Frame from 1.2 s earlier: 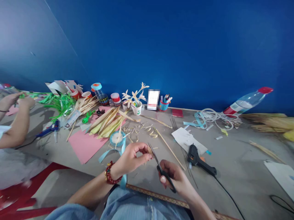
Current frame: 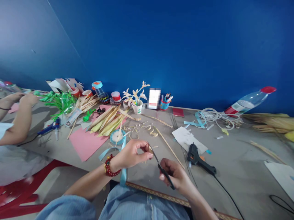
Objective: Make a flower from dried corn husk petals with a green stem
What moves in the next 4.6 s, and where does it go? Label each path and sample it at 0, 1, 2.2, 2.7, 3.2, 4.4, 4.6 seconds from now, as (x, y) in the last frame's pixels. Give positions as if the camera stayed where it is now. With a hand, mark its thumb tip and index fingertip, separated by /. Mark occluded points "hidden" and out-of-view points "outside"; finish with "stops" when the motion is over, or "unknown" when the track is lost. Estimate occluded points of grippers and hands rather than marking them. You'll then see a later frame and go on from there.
corn husk petal: (150, 149) (149, 150) (150, 150) (154, 154) (157, 157) (155, 148) (156, 148)
wooden stick: (169, 147) (169, 147) (169, 147) (169, 147) (169, 147) (179, 147) (182, 146)
left hand: (152, 154)/(150, 158) (150, 156)/(149, 160) (150, 150)/(150, 158) (156, 156)/(155, 159) (154, 156)/(157, 156) (150, 151)/(150, 154) (152, 151)/(151, 154)
right hand: (158, 176)/(165, 174) (160, 176)/(169, 176) (165, 171)/(164, 166) (158, 158)/(158, 156) (162, 158)/(159, 159) (179, 145)/(178, 145) (179, 148)/(177, 146)

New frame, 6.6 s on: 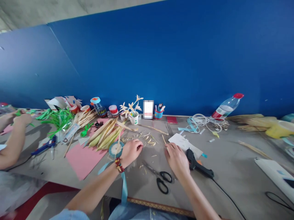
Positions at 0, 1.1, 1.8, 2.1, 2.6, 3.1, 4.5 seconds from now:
corn husk petal: (140, 147) hidden (148, 143) stops
thin green stem: hidden (154, 146) (146, 159) (139, 158) (151, 160) (164, 158) (158, 160)
left hand: (142, 146)/(144, 148) (152, 147)/(153, 148) (146, 156)/(145, 159) (139, 153)/(140, 156) (153, 160)/(151, 163) (163, 157)/(162, 163) (153, 160)/(155, 163)
right hand: (167, 149)/(165, 147) (157, 149)/(158, 153) (148, 153)/(148, 155) (142, 152)/(144, 154) (154, 157)/(154, 160) (167, 157)/(167, 160) (159, 161)/(160, 161)

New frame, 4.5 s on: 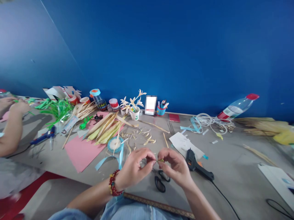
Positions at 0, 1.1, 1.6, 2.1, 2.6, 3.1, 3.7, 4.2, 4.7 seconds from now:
thin green stem: (158, 161) (158, 163) (158, 170) (158, 168) (155, 160) (156, 166) (158, 170) (154, 163) (158, 165)
left hand: (153, 161)/(155, 164) (155, 161)/(152, 163) (154, 171)/(153, 175) (156, 166)/(153, 169) (152, 160)/(152, 167) (153, 165)/(151, 171) (155, 173)/(157, 175) (152, 162)/(152, 169) (154, 169)/(156, 172)
right hand: (159, 162)/(160, 162) (157, 163)/(160, 166) (157, 170)/(158, 172) (159, 174)/(158, 168) (156, 161)/(157, 163) (156, 166)/(157, 168) (160, 172)/(159, 172) (156, 163)/(157, 163) (158, 168)/(158, 168)

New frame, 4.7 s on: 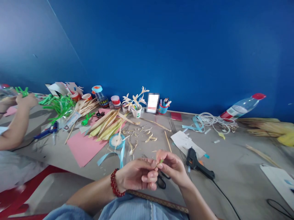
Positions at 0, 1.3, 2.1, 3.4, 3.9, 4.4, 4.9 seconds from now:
thin green stem: (159, 163) (156, 158) (156, 157) (158, 162) (149, 151) stops
left hand: (156, 166)/(158, 169) (155, 158)/(154, 164) (155, 156)/(153, 162) (150, 162)/(153, 164) (147, 149)/(146, 154) (151, 154)/(150, 159) (149, 152)/(147, 157)
right hand: (160, 165)/(160, 165) (157, 156)/(157, 162) (158, 156)/(158, 160) (164, 165)/(163, 163) (152, 152)/(152, 153) (152, 153)/(154, 157) (155, 154)/(154, 153)

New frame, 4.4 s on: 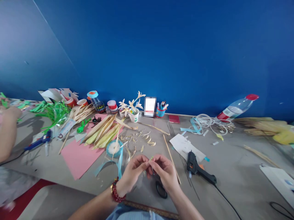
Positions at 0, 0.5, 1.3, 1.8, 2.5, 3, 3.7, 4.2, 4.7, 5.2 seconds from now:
thin green stem: (150, 160) (149, 159) (148, 155) (147, 154) (150, 159) (151, 159) (151, 159) (150, 160) (150, 159) (134, 151)
black hot glue gun: (195, 167) (195, 167) (196, 165) (219, 167) (172, 174) (171, 174) (171, 175) (170, 176) (170, 179) (188, 161)
left hand: (150, 161)/(149, 167) (148, 159)/(146, 164) (147, 156)/(145, 161) (147, 158)/(145, 162) (152, 163)/(153, 168) (152, 163)/(153, 167) (152, 164)/(152, 167) (150, 165)/(151, 168) (150, 163)/(150, 166) (133, 155)/(132, 157)
right hand: (151, 161)/(153, 164) (154, 162)/(153, 160) (201, 173)/(198, 163) (223, 170)/(206, 163) (167, 181)/(164, 180) (167, 180)/(164, 182) (166, 179)/(166, 185) (166, 181)/(166, 188) (165, 186)/(163, 189) (192, 166)/(191, 162)

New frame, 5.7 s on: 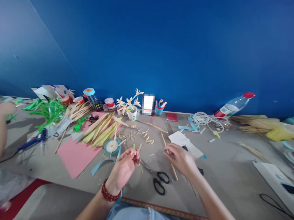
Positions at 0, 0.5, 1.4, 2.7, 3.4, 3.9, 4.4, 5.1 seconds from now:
corn husk petal: (147, 139) (148, 140) (161, 161) (159, 157) (165, 156) (165, 156) (164, 156) (159, 155)
thin green stem: (134, 149) (132, 150) (149, 159) (149, 156) (151, 158) stops
left hand: (134, 152)/(134, 155) (132, 153)/(131, 156) (149, 161)/(149, 164) (146, 157)/(147, 160) (145, 159)/(148, 163) (146, 160)/(148, 164) stops
right hand: (168, 152)/(165, 152) (155, 142)/(152, 144) (163, 159)/(160, 160) (155, 156)/(156, 162) (159, 155)/(162, 163) (158, 155)/(161, 162) (158, 156)/(159, 161) (155, 159)/(156, 162)

